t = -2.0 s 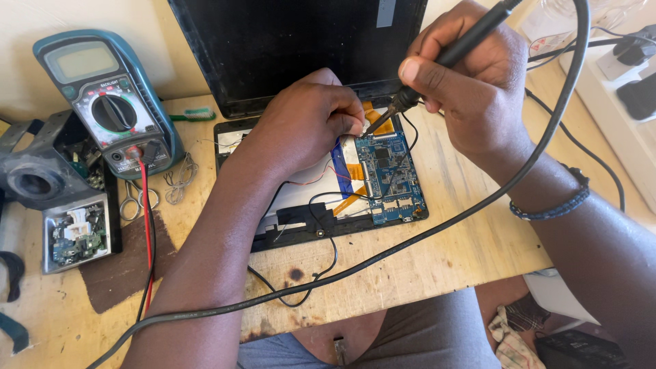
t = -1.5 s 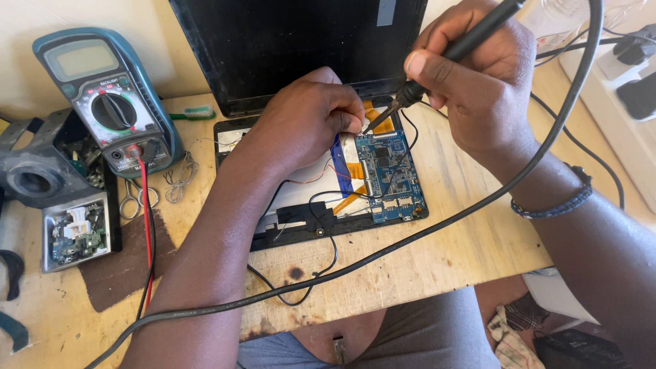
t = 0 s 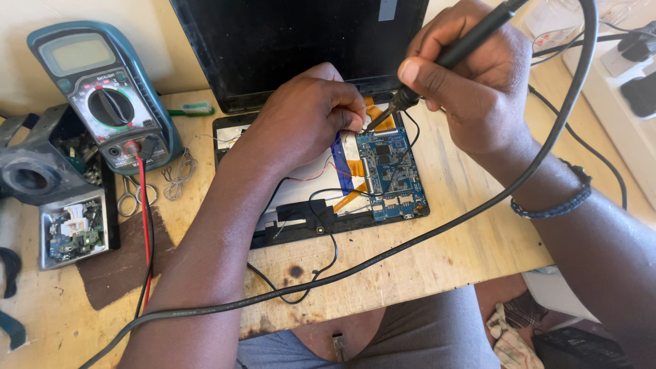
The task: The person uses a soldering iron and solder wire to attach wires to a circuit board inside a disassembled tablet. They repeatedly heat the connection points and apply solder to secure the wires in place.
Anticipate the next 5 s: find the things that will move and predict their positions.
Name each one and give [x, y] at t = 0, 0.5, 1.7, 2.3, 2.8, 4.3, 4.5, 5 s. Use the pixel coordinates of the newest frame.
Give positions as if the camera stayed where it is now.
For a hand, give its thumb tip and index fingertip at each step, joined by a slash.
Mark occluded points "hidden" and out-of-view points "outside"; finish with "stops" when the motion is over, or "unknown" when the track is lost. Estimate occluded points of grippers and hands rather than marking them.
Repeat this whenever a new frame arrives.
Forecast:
black soldering iron: [438, 68] [433, 71] [441, 65] [440, 66] [440, 66] [458, 58] stops
thin red and black wires: [360, 131] [362, 132] [361, 132] [361, 133] [361, 133] [353, 122] [353, 120] [362, 129]
left hand: [362, 123]/[360, 119] [364, 124]/[362, 120] [363, 123]/[361, 122] [365, 123]/[361, 120] [366, 123]/[360, 118] [349, 97]/[348, 96] [345, 105]/[343, 99] [359, 132]/[348, 123]
right hand: [407, 66]/[427, 62] [401, 75]/[423, 71] [413, 60]/[429, 58] [411, 60]/[428, 59] [415, 62]/[431, 61] [432, 49]/[447, 54] stops

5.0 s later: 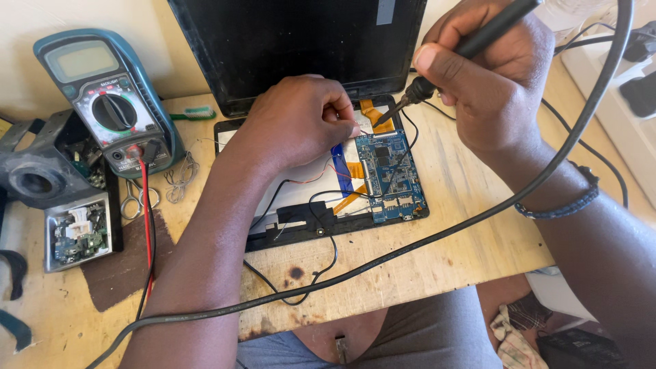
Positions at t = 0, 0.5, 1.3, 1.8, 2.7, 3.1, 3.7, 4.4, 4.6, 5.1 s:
black soldering iron: [453, 59] [433, 70] [425, 74] [425, 76] [429, 76] [424, 78] [425, 77] [452, 61] [460, 53] [476, 44]
left hand: [357, 133]/[346, 125] [356, 130]/[347, 125] [354, 129]/[347, 127] [357, 130]/[347, 126] [358, 128]/[344, 126] [357, 129]/[346, 125] [359, 129]/[346, 127] [358, 126]/[348, 124] [351, 117]/[346, 113] [331, 103]/[334, 92]
right hand: [428, 51]/[443, 57] [405, 66]/[424, 62] [395, 80]/[417, 77] [392, 81]/[418, 78] [397, 79]/[420, 75] [391, 80]/[413, 77] [394, 79]/[417, 78] [426, 53]/[440, 57] [439, 44]/[453, 52] [455, 26]/[467, 34]

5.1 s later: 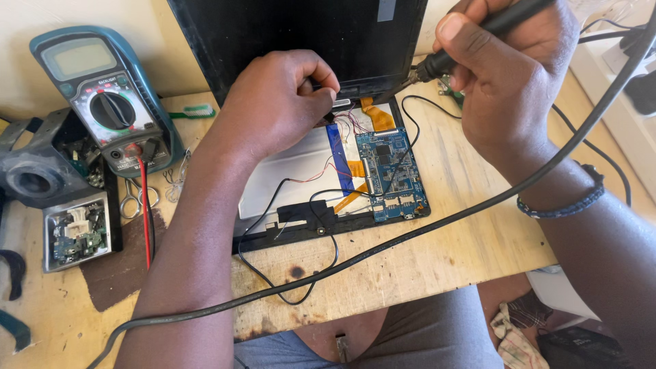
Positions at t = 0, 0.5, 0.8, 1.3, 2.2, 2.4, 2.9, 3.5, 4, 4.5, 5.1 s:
black soldering iron: [475, 38] [484, 33] [490, 30] [489, 31] [482, 34] [482, 34] [482, 35] [492, 31] [498, 31] [508, 41] [485, 31]
left hand: [329, 100]/[332, 89] [310, 101]/[318, 96] [315, 108]/[327, 103] [346, 138]/[368, 130] [334, 124]/[350, 121] [333, 131]/[359, 127] [342, 134]/[357, 139] [326, 94]/[330, 102] [311, 93]/[318, 101] [321, 91]/[328, 99] [351, 94]/[359, 99]
right hand: [454, 20]/[466, 28] [464, 16]/[476, 24] [472, 9]/[480, 20] [469, 9]/[474, 21] [460, 16]/[468, 27] [461, 17]/[468, 28] [458, 19]/[466, 30] [471, 13]/[484, 27] [458, 24]/[469, 51] [469, 41]/[506, 38] [441, 40]/[460, 15]

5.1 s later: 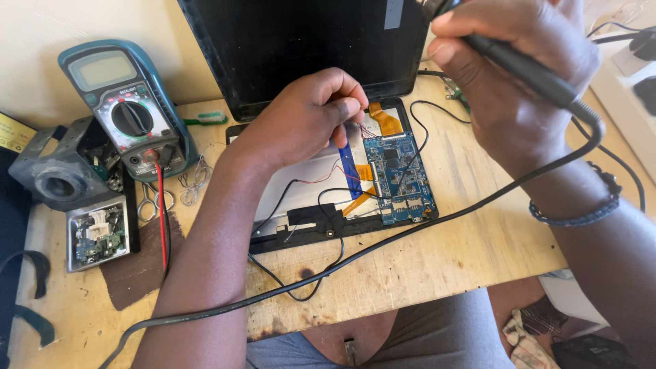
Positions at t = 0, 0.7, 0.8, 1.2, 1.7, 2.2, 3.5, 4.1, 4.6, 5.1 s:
black soldering iron: [482, 43] [423, 66] [411, 70] [388, 80] [387, 83] [390, 79] [513, 5] [491, 38] stops
thin red and black wires: [362, 127] [371, 128] stops
left hand: [357, 103]/[365, 108] [365, 107]/[371, 113] [368, 107]/[374, 112] [365, 109]/[369, 117] [363, 104]/[366, 112] [367, 122]/[368, 113] [365, 115]/[371, 115] [371, 123]/[372, 121] [368, 117]/[372, 115] [362, 117]/[375, 116]
right hand: [440, 52]/[457, 29] [390, 90]/[401, 76] [381, 99]/[387, 85] [375, 124]/[365, 93] [376, 119]/[360, 95] [376, 114]/[361, 92] outside/[512, 17] outside/[483, 50] outside/[482, 52] outside/[481, 50]

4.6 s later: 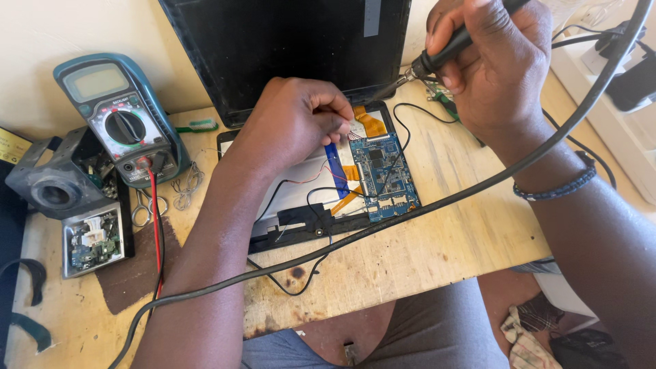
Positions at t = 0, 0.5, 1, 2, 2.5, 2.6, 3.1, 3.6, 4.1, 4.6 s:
black soldering iron: [453, 45] [454, 47] [454, 47] [430, 65] [423, 71] [422, 72] [416, 74] [413, 77] [410, 81] [405, 85]
left hand: [348, 122]/[352, 119] [343, 121]/[355, 120] [346, 114]/[354, 115] [351, 122]/[363, 99] [352, 124]/[365, 97] [351, 125]/[366, 95] stops
right hand: outside/[446, 56] outside/[445, 55] outside/[445, 56] [416, 27]/[418, 80] [404, 44]/[409, 89] [402, 45]/[408, 90] [396, 60]/[403, 91] [391, 68]/[399, 93] [387, 78]/[393, 99] [379, 87]/[386, 97]

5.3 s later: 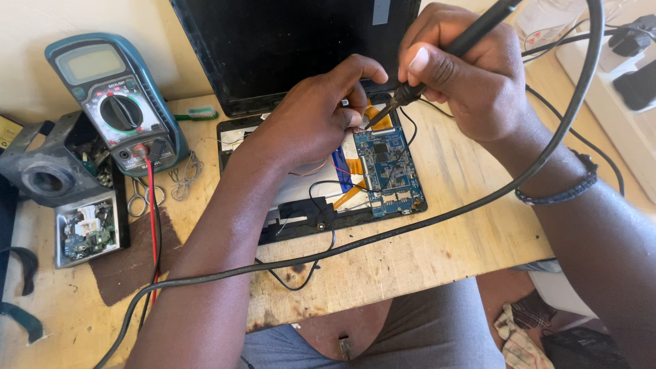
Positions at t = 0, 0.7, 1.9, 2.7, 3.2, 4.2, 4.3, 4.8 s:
black soldering iron: [435, 67] [426, 74] [433, 68] [447, 57] [446, 56] [452, 54] stops
left hand: [362, 116]/[383, 78] [363, 117]/[382, 79] [361, 117]/[385, 80] [347, 112]/[371, 82] [344, 138]/[349, 123] [357, 112]/[359, 102] [361, 112]/[363, 105] [364, 115]/[369, 117]
right hand: [413, 55]/[413, 80] [401, 66]/[403, 87] [412, 55]/[415, 88] [426, 36]/[421, 74] [432, 37]/[422, 68] [439, 22]/[431, 65] stops

